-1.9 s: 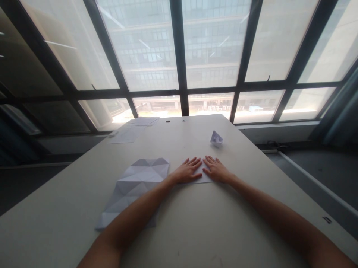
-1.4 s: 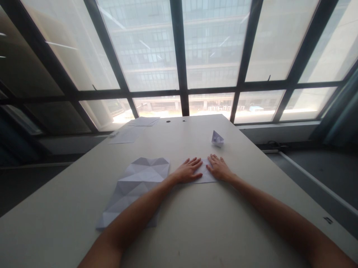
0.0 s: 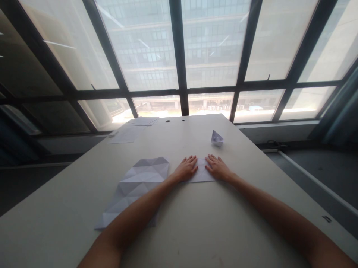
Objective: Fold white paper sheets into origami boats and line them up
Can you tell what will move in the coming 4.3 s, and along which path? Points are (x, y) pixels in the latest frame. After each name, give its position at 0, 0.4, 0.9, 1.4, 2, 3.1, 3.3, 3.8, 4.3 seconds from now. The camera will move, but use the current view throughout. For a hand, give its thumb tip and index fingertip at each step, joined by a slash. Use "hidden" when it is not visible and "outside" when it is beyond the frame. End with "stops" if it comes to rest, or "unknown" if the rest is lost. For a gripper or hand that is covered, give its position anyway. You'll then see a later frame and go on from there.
left hand: (198, 167)/(198, 159) (198, 167)/(202, 162) (199, 169)/(203, 163) (201, 171)/(203, 161) (197, 167)/(199, 163) (183, 155)/(186, 154) (186, 156)/(189, 155) (200, 172)/(202, 162) (196, 165)/(197, 158)
right hand: (206, 166)/(205, 158) (208, 164)/(208, 157) (209, 164)/(207, 159) (206, 166)/(206, 158) (210, 162)/(216, 158) (204, 175)/(195, 167) (206, 177)/(195, 170) (205, 183)/(196, 166) (202, 171)/(196, 161)

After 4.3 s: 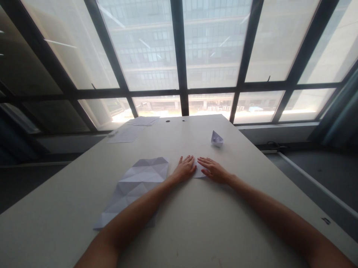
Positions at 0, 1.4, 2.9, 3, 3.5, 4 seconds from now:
left hand: (196, 166)/(197, 159) (196, 165)/(190, 156) (197, 167)/(196, 158) (198, 168)/(198, 159) stops
right hand: (202, 171)/(196, 162) (204, 166)/(202, 160) (202, 169)/(201, 165) (203, 170)/(201, 163) (202, 170)/(199, 160) (206, 163)/(203, 163)

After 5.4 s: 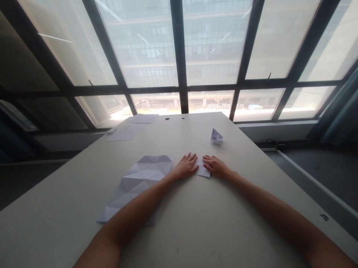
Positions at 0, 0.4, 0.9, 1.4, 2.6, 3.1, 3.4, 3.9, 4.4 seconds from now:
folded white paper sheet: (200, 167) (201, 167) (200, 168) (199, 168) (199, 167) (201, 165) (203, 162) (205, 160) (204, 163)
left hand: (198, 166)/(198, 157) (197, 165)/(195, 156) (197, 166)/(200, 159) (198, 165)/(199, 158) (198, 163)/(199, 159) (192, 154)/(193, 148) (191, 156)/(194, 147) (201, 169)/(205, 163) (202, 170)/(205, 164)
right hand: (204, 166)/(200, 161) (207, 162)/(204, 161) (204, 167)/(200, 160) (203, 175)/(198, 164) (208, 172)/(199, 171) (208, 162)/(202, 159) (212, 155)/(208, 152) (218, 154)/(215, 147) (214, 161)/(208, 159)

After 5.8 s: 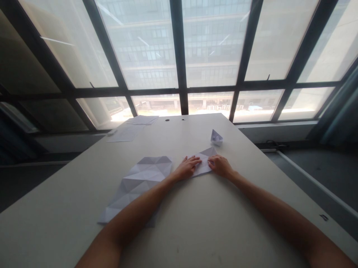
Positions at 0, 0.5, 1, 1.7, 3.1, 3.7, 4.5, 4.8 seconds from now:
folded white paper sheet: (204, 163) (203, 164) (202, 166) (203, 167) (204, 166) (202, 168) stops
right hand: (209, 163)/(208, 163) (209, 163)/(208, 164) (207, 167)/(202, 166) (207, 165)/(203, 160) (211, 158)/(207, 152) (206, 164)/(202, 166) (206, 168)/(201, 163) (205, 169)/(200, 164)

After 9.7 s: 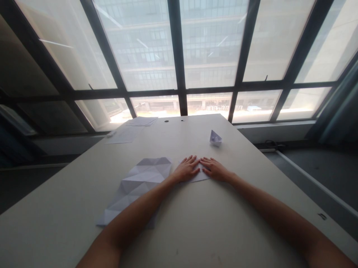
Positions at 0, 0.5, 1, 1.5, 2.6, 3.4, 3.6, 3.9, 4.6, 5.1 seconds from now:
right hand: (203, 170)/(198, 161) (204, 168)/(201, 159) (209, 164)/(202, 159) (209, 165)/(203, 161) (206, 169)/(201, 161) stops

